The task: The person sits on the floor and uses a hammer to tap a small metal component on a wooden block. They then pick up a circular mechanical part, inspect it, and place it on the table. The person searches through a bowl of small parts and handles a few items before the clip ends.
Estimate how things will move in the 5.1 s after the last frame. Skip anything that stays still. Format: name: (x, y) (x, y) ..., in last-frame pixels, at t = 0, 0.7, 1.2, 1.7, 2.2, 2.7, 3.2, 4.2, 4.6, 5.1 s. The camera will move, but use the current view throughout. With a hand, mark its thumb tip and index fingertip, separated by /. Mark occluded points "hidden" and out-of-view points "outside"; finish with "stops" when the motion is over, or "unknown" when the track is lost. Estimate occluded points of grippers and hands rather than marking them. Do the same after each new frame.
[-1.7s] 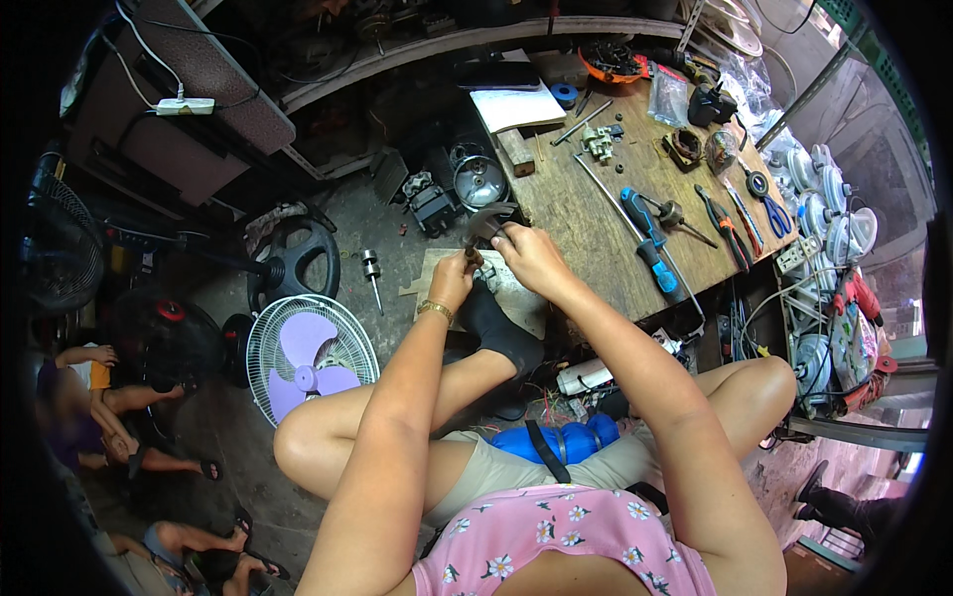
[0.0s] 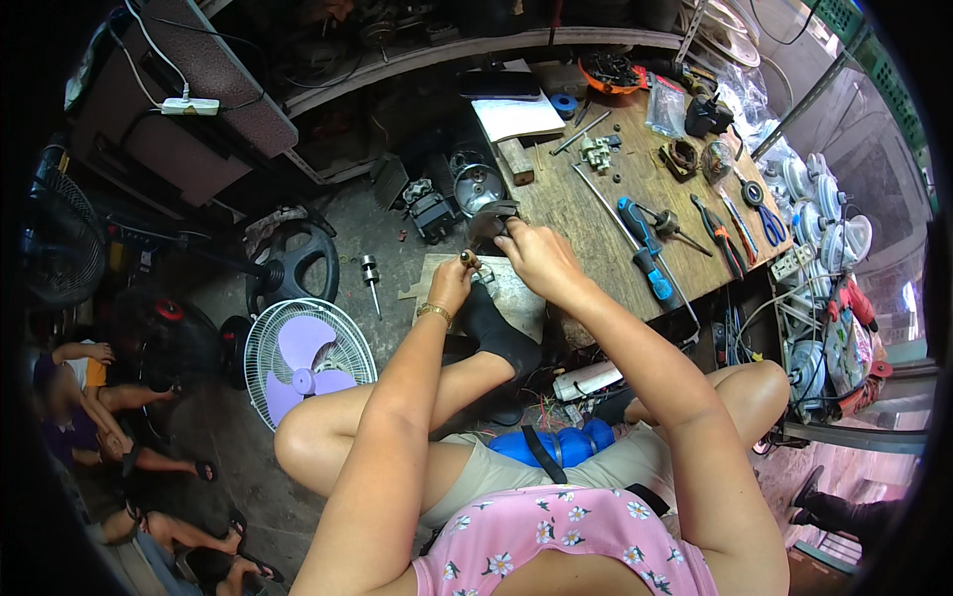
claw hammer: (502, 226) (479, 243) (483, 242) (517, 205) (618, 280) (612, 279) (638, 293) (638, 293) (638, 293) (611, 284)
yellow-handled screwdriver: (469, 261) (469, 259) (470, 240) (473, 211) (598, 268) (623, 267) stops
round metal motor end cover: (482, 276) (482, 276) (482, 276) (482, 276) (476, 276) (488, 258) (558, 289) (562, 321) (543, 311) (462, 281)
left hand: (471, 268)/(474, 264) (470, 271)/(472, 268) (471, 275)/(474, 268) (482, 217)/(491, 201) (460, 268)/(455, 252) (475, 278)/(467, 246) (550, 318)/(533, 278) (571, 320)/(561, 308) (546, 304)/(534, 285) (451, 278)/(449, 262)
right hand: (501, 240)/(512, 236) (483, 250)/(498, 245) (478, 245)/(490, 237) (498, 227)/(511, 200) (607, 293)/(617, 272) (613, 298)/(622, 269) (589, 302)/(584, 275) (590, 288)/(581, 283) (562, 280)/(562, 269) (605, 296)/(613, 250)

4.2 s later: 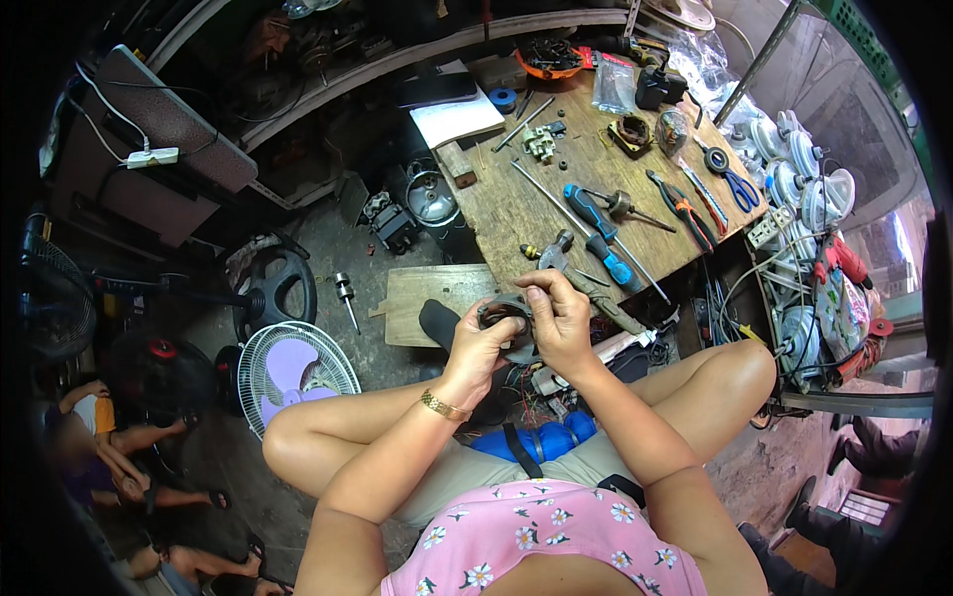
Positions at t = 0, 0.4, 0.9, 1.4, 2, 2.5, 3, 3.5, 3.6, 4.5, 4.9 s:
claw hammer: (585, 286) (585, 286) (567, 277) (566, 267) (435, 225) (461, 227) (474, 249) (447, 255) (428, 257) (397, 242) (394, 259)
yellow-handled screwdriver: (566, 267) (566, 267) (566, 267) (520, 257) (385, 234) (382, 273) (403, 284) (406, 281) (404, 281) (408, 281) (401, 286)
round metal motor end cover: (506, 323) (491, 314) (431, 289) (435, 293) (426, 296) stops
left hand: (521, 320)/(510, 308) (499, 305)/(487, 288) (420, 287)/(416, 272) (423, 283)/(420, 277) (418, 252)/(427, 239) (404, 271)/(405, 269) (424, 285)/(419, 286) (426, 286)/(423, 285) (426, 286)/(422, 285) (426, 286)/(422, 284) (418, 289)/(416, 291)
right hand: (530, 287)/(522, 282) (506, 280)/(506, 270) (563, 290)/(566, 241) (573, 277)/(574, 233) (433, 243)/(433, 206) (449, 245)/(457, 218) (464, 265)/(471, 233) (446, 268)/(442, 238) (435, 269)/(424, 241) (403, 255)/(411, 248) (404, 270)/(411, 253)

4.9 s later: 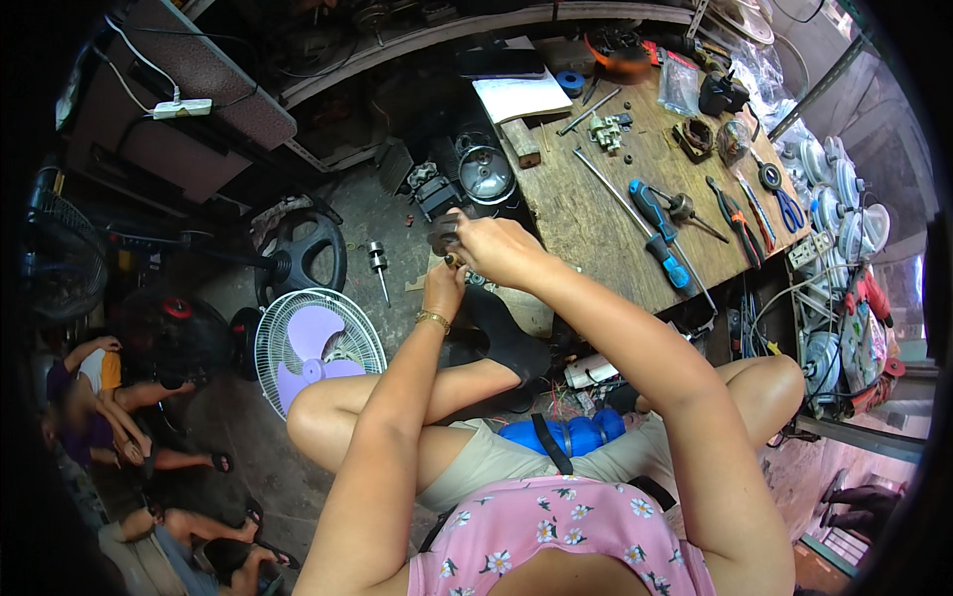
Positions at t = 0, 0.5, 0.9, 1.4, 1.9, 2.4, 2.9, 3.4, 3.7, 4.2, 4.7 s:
claw hammer: (453, 235) (452, 245) (495, 220) (476, 238) (468, 245) (499, 223) (462, 239) (457, 236) (580, 256) (634, 269) (666, 279)
yellow-handled screwdriver: (453, 264) (456, 260) (458, 258) (470, 261) (457, 265) (444, 269) (448, 271) (454, 268) (438, 247) (569, 219) (632, 241)
round metal motor end cover: (475, 277) (475, 277) (475, 277) (475, 277) (475, 277) (475, 277) (475, 277) (475, 277) (475, 277) (475, 277) (485, 258)
left hand: (461, 267)/(459, 269) (462, 267)/(460, 271) (467, 263)/(464, 263) (473, 270)/(470, 267) (469, 267)/(469, 265) (456, 275)/(454, 273) (460, 278)/(456, 276) (463, 277)/(458, 278) (452, 247)/(450, 248) (581, 239)/(576, 222) (569, 207)/(561, 199)
right hand: (459, 248)/(466, 231) (453, 254)/(461, 243) (485, 227)/(492, 225) (476, 249)/(487, 243) (470, 253)/(475, 246) (488, 233)/(489, 225) (459, 253)/(468, 238) (458, 252)/(466, 235) (573, 262)/(576, 236) (623, 274)/(628, 255) (657, 286)/(664, 273)

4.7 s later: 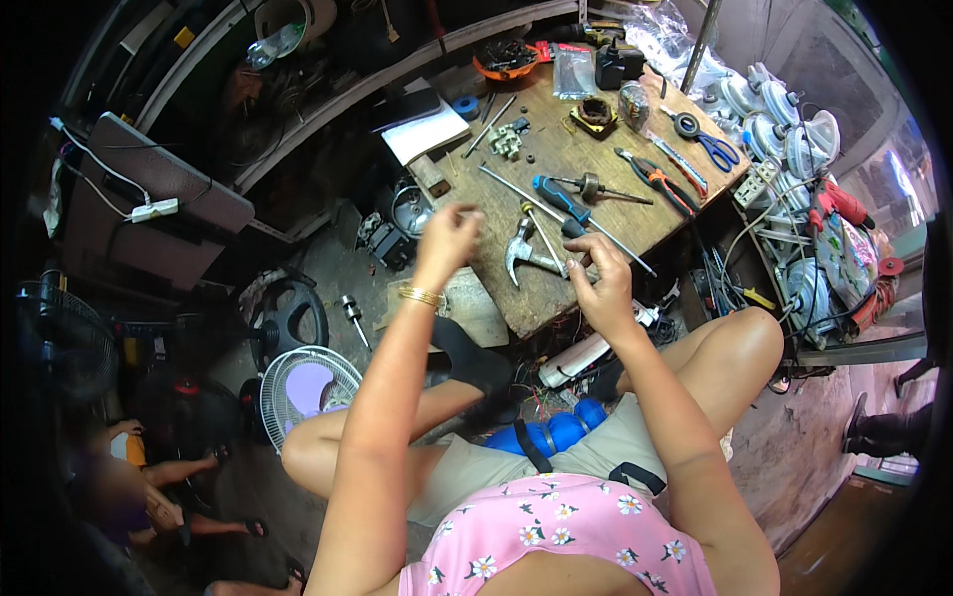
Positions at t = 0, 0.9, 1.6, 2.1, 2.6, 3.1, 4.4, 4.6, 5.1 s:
yellow-handled screwdriver: (542, 234) (542, 234) (542, 234) (542, 234) (555, 178) (582, 315) (554, 301) stops
round metal motor end cover: (418, 285) (425, 251) (506, 302) (515, 303) (513, 282) (512, 296) stops
left hand: (479, 219)/(475, 214) (410, 270)/(409, 266) (482, 303)/(480, 296) (527, 327)/(484, 282) (532, 317)/(507, 251) (525, 337)/(508, 261) (547, 310)/(518, 269) stops
right hand: (571, 265)/(572, 250) (561, 272)/(565, 258) (571, 280)/(575, 261) (582, 241)/(583, 230) (562, 211)/(557, 187) (604, 339)/(566, 305) (570, 305)/(573, 303) stops

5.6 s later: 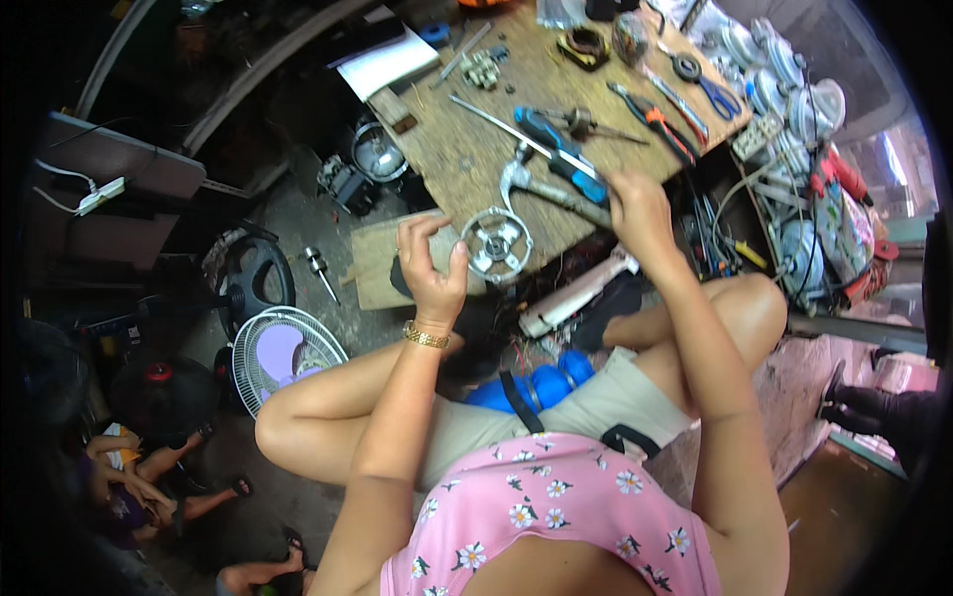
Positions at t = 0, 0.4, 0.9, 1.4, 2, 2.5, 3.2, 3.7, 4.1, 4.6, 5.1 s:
yellow-handled screwdriver: (585, 165) (594, 150) (610, 170) stops
white notepad with binder clip: (383, 61) (383, 61) (383, 61) (383, 61) (383, 58) (373, 82) (338, 138) (324, 153) (326, 118) (333, 67) (305, 124)
black smartphone: (366, 36) (366, 36) (366, 36) (366, 36) (366, 36) (345, 58) (312, 139) (320, 162) (319, 125) (324, 72) (297, 132)
left hand: (478, 253)/(462, 230) (510, 362)/(508, 362) (525, 346)/(526, 345) (521, 377)/(525, 379) (348, 85)/(359, 93) (345, 105)/(356, 101) (333, 191)/(351, 173) (321, 204)/(328, 180) (293, 159)/(316, 137) (290, 101)/(320, 81) (265, 162)/(291, 142)
right hand: (615, 192)/(605, 176) (622, 173)/(609, 151) (482, 170)/(477, 160) (477, 171)/(473, 162) (450, 184)/(451, 159) (387, 73)/(358, 33) (339, 182)/(325, 101) (350, 120)/(355, 88) (407, 59)/(413, 60) (401, 25)/(400, 32) (374, 50)/(383, 44)

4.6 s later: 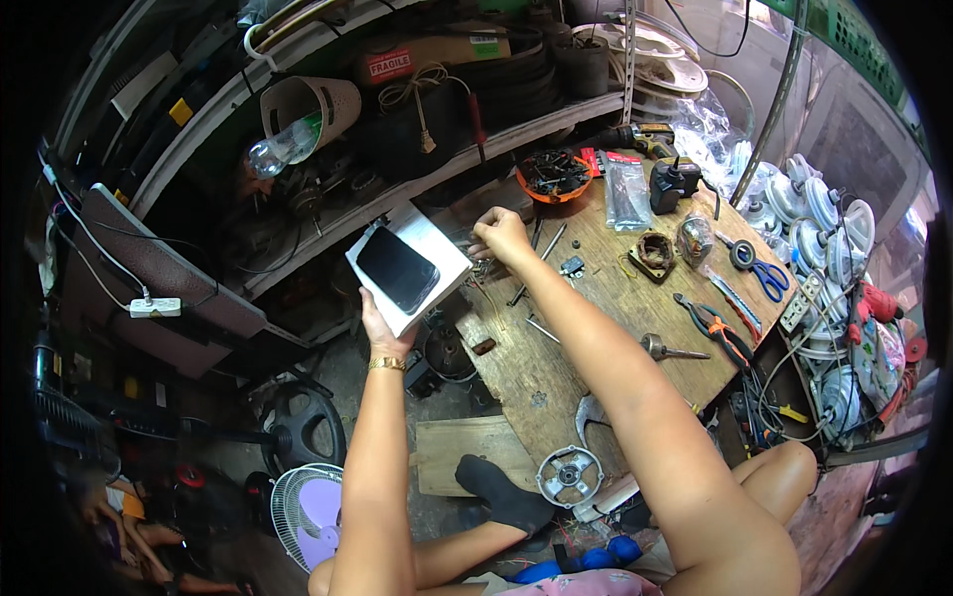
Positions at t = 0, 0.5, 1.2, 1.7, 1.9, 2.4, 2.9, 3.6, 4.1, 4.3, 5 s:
white notepad with binder clip: (408, 267) (379, 325) (374, 312) (379, 314) (384, 304) (440, 248) (466, 240) stops
black smartphone: (398, 270) (370, 331) (364, 319) (370, 320) (376, 310) (434, 247) (463, 240) stops
small dark metal ring: hidden hidden hidden hidden (454, 213) (518, 268) (537, 325) (571, 442) (574, 458) (568, 464) (566, 467)
left hand: (360, 285)/(390, 267) (333, 345)/(360, 328) (329, 334)/(356, 316) (336, 335)/(365, 319) (343, 321)/(373, 306) (393, 252)/(418, 248) (426, 254)/(411, 261) (568, 438)/(569, 446) (560, 458)/(545, 453) (545, 458)/(528, 446) (557, 469)/(535, 458)
right hand: (473, 219)/(471, 226) (443, 237)/(452, 230) (445, 234)/(447, 228) (449, 237)/(453, 225) (453, 233)/(459, 224) (498, 240)/(489, 247) (520, 243)/(522, 223) (582, 449)/(576, 410) (584, 472)/(579, 451) (578, 476)/(571, 451) (576, 466)/(595, 438)

